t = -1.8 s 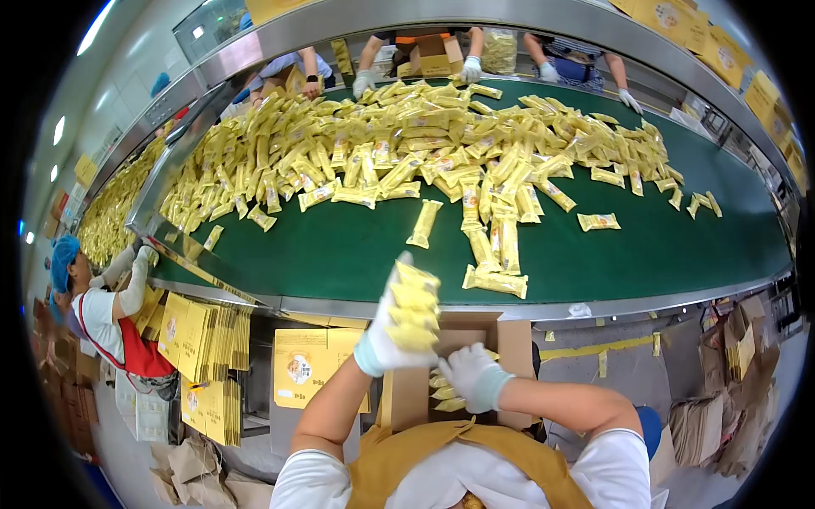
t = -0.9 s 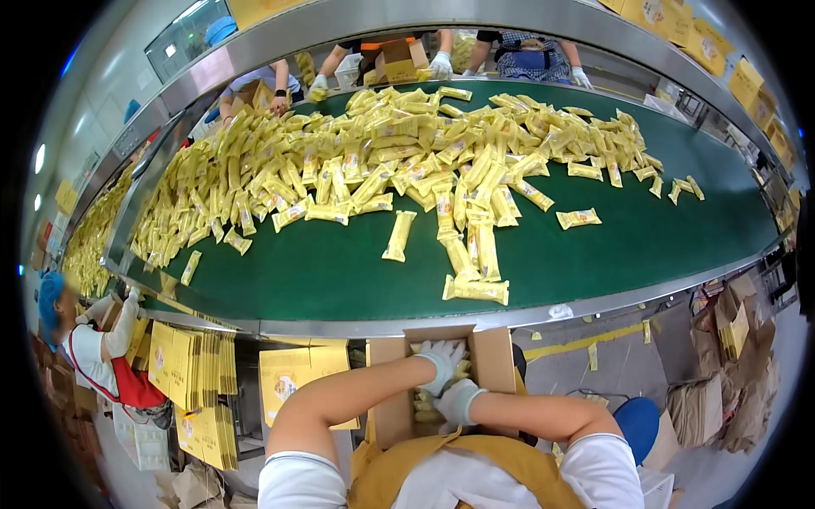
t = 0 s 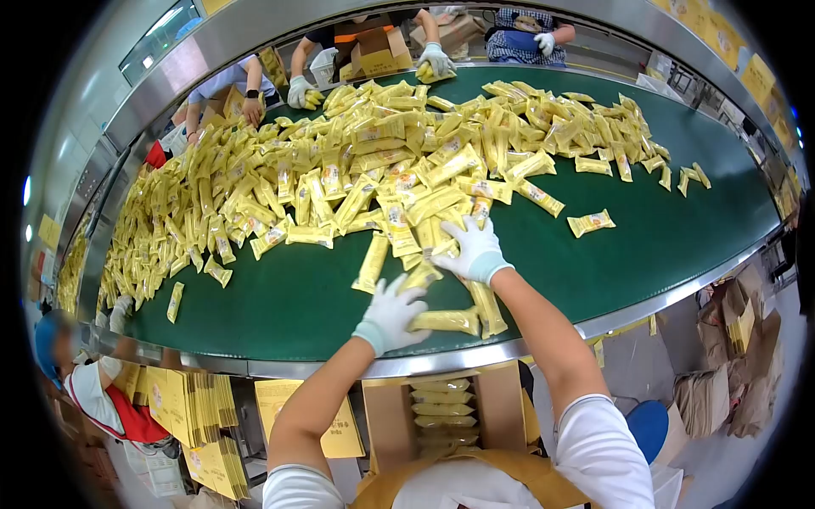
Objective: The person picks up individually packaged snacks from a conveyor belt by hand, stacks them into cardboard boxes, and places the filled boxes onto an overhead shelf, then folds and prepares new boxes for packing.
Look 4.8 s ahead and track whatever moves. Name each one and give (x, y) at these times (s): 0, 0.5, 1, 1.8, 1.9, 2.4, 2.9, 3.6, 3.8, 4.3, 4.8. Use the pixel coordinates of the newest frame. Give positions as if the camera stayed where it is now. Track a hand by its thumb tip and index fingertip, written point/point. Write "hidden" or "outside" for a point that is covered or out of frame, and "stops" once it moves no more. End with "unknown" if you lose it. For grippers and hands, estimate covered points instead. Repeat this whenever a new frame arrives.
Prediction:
bunch of yellow snack packets: hidden (355, 326) (345, 307) (375, 241) (377, 241) (358, 297) (350, 277) (346, 306) (346, 309) (301, 336) (408, 429)
bunch of yellow snack packets: hidden (496, 325) (484, 309) (426, 257) (430, 261) (460, 298) (463, 247) (479, 299) (479, 301) (418, 424) (407, 450)
left hand: (427, 333)/(420, 311) (374, 370)/(363, 338) (348, 327)/(328, 306) (387, 260)/(362, 244) (382, 261)/(360, 245) (370, 325)/(338, 279) (362, 302)/(336, 267) (355, 337)/(324, 281) (357, 340)/(320, 285) (329, 373)/(277, 305) (406, 437)/(401, 399)
right hand: (436, 261)/(446, 225) (477, 307)/(494, 298) (500, 331)/(495, 302) (436, 279)/(444, 262) (439, 280)/(446, 263) (463, 327)/(474, 274) (478, 272)/(468, 231) (489, 332)/(488, 283) (485, 335)/(489, 292) (439, 449)/(423, 420) (403, 455)/(388, 433)

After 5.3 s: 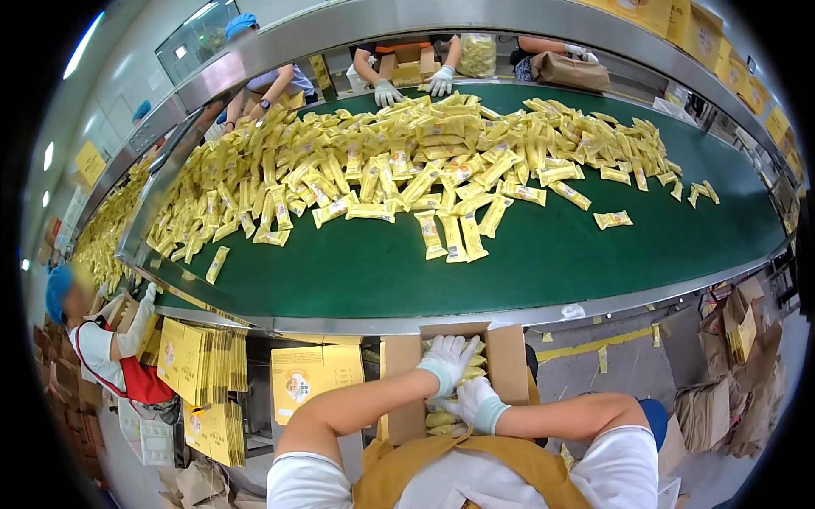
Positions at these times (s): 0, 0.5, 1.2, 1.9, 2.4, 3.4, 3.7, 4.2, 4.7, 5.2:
bunch of yellow snack packets: (466, 359) (428, 352) stops
bunch of yellow snack packets: (446, 414) (429, 395) stops
bunch of yellow snack packets: hidden hidden (362, 251) (382, 257) (439, 273) (403, 284) stops
bunch of yellow snack packets: hidden hidden (476, 266) (517, 268) (499, 242) (467, 270) (470, 273) (483, 280) (493, 288) (493, 288)
yellow snack packet: hidden hidden hidden hidden hidden hidden hidden hidden (549, 240) outside
left hand: (450, 383)/(472, 339) (405, 230)/(399, 219) (396, 276)/(387, 261) (384, 270)/(376, 246) (435, 290)/(433, 269) (406, 304)/(394, 255) (402, 311)/(392, 263) (402, 312)/(392, 264) (400, 311)/(392, 262) (394, 308)/(393, 260)
right hand: (456, 411)/(439, 400) (482, 228)/(489, 213) (465, 289)/(455, 254) (520, 284)/(525, 264) (495, 261)/(512, 250) (466, 295)/(476, 247) (467, 295)/(478, 247) (471, 298)/(482, 271) (530, 253)/(548, 238) (641, 506)/outside

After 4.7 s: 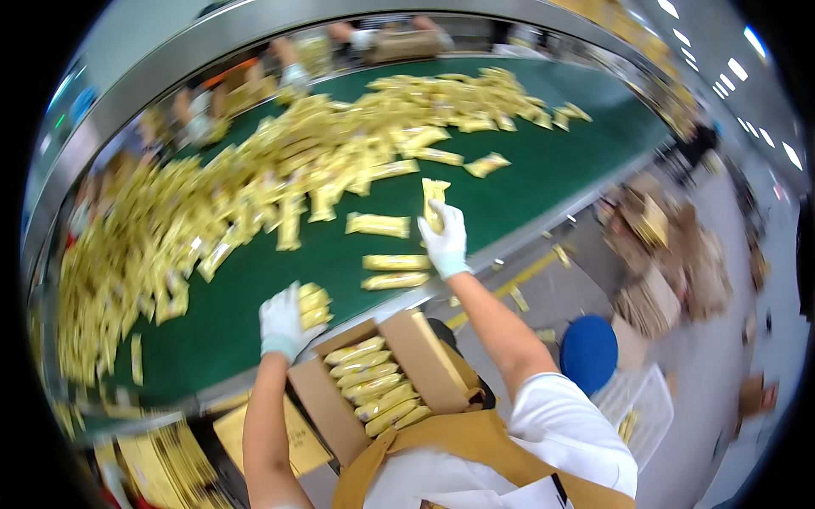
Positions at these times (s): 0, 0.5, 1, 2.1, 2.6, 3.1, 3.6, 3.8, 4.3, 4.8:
yellow cardboard box: (378, 386) (378, 386) (378, 386) (378, 386) (378, 386) (378, 386) (378, 386) (378, 386) (378, 386) (358, 398)
bunch of yellow snack packets: (312, 305) (309, 307) (314, 307) (307, 307) (307, 304) (250, 313) (302, 376) (347, 376) stops
bunch of yellow snack packets: (396, 270) (396, 270) (396, 270) (364, 232) (366, 247) (363, 298) (363, 427) (367, 436) (373, 429) (373, 429)
yellow snack packet: (434, 204) (641, 403) hidden hidden hidden hidden hidden hidden hidden hidden
left hand: (321, 328)/(293, 283) (314, 327)/(293, 281) (323, 328)/(295, 284) (319, 328)/(287, 286) (318, 326)/(287, 285) (267, 320)/(251, 299) (329, 405)/(300, 355) (365, 396)/(320, 349) (377, 410)/(339, 367) (380, 406)/(340, 366)
right hand: (420, 222)/(433, 202) (640, 392)/(645, 396) (461, 296)/(460, 276) (372, 243)/(377, 218) (374, 268)/(371, 225) (379, 338)/(367, 274) (376, 439)/(349, 413) (377, 441)/(357, 416) (385, 396)/(385, 392) (335, 347)/(354, 332)

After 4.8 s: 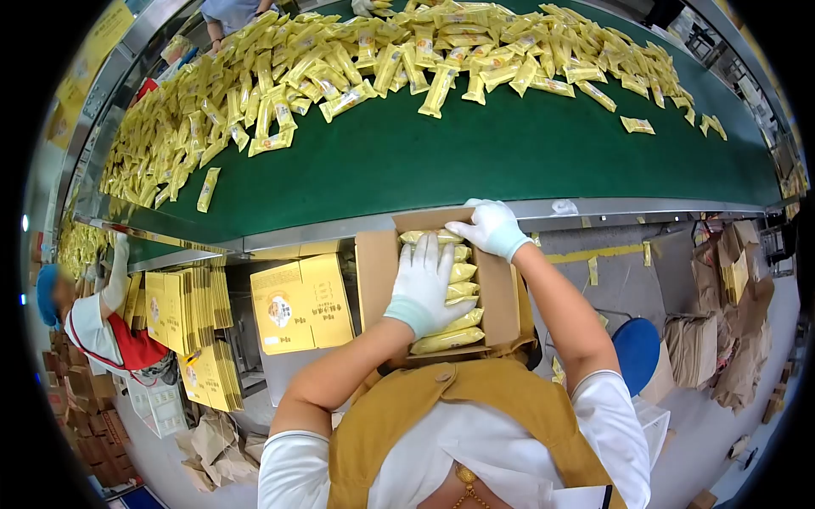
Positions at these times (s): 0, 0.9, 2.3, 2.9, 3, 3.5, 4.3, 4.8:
yellow cardboard box: (439, 288) (442, 198) hidden hidden hidden hidden hidden hidden
yellow cardboard box: hidden (427, 296) (427, 296) (427, 296) (427, 296) (427, 296) (414, 287) (460, 282)
heap of yellow snack packets: hidden (459, 46) (424, 71) (394, 99) (388, 102) (374, 124) (381, 130) (381, 130)
left hand: (468, 302)/(446, 245) (393, 256)/(395, 239) (329, 86)/(316, 81) (366, 66)/(365, 63) (358, 75)/(357, 70) (317, 122)/(307, 110) (351, 263)/(323, 254) (352, 358)/(390, 356)
right hand: (447, 225)/(469, 218) (508, 190)/(520, 202) (542, 69)/(547, 66) (428, 63)/(428, 61) (421, 69)/(420, 65) (420, 112)/(429, 100) (479, 252)/(491, 244) (544, 245)/(547, 222)

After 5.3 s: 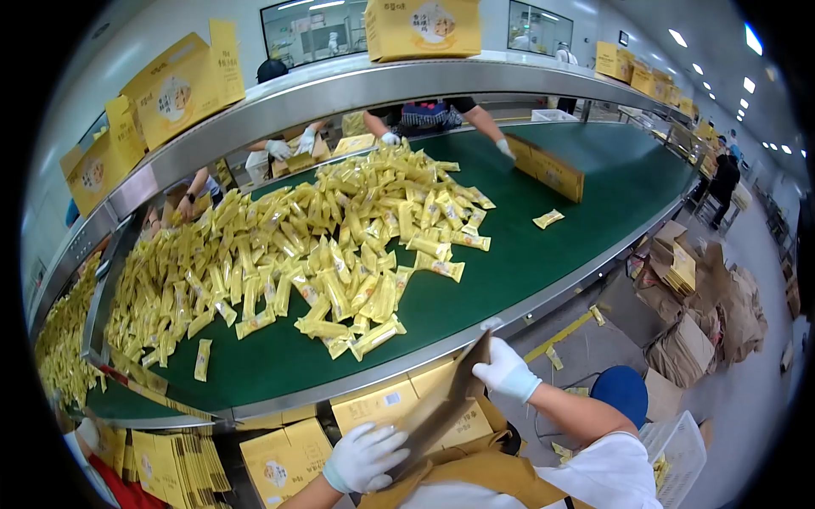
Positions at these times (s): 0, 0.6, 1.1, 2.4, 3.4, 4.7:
yellow cardboard box: (439, 410) (415, 425) (414, 413) (414, 422) (376, 413) (325, 408)
left hand: (391, 476)/(404, 452) (414, 424)/(412, 402) (435, 453)/(422, 395) (349, 422)/(380, 417) (353, 429)/(337, 415) (302, 391)/(290, 355)
right hand: (475, 363)/(477, 348) (456, 445)/(428, 410) (423, 417)/(445, 365) (441, 404)/(445, 363) (418, 406)/(416, 390) (389, 317)/(381, 291)

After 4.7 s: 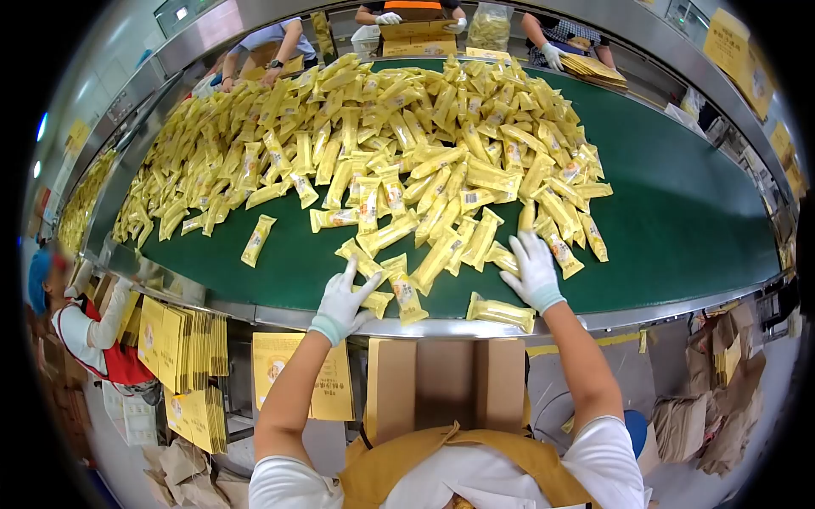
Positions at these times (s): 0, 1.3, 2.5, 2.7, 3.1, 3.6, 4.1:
bunch of yellow snack packets: (367, 282) (361, 248) (366, 264) (405, 227) (390, 269) (380, 282) (329, 280)
bunch of yellow snack packets: (507, 258) (424, 270) (518, 218) (504, 231) (509, 278) (536, 280) (491, 330)
left hand: (372, 318)/(376, 274) (364, 272)/(346, 251) (386, 288)/(373, 255) (418, 252)/(396, 218) (389, 304)/(371, 253) (383, 317)/(363, 252) (349, 311)/(319, 259)
right hand: (506, 272)/(513, 240) (438, 254)/(436, 255) (500, 224)/(527, 220) (491, 252)/(523, 238) (504, 310)/(523, 270) (522, 307)/(559, 262) (489, 387)/(508, 297)

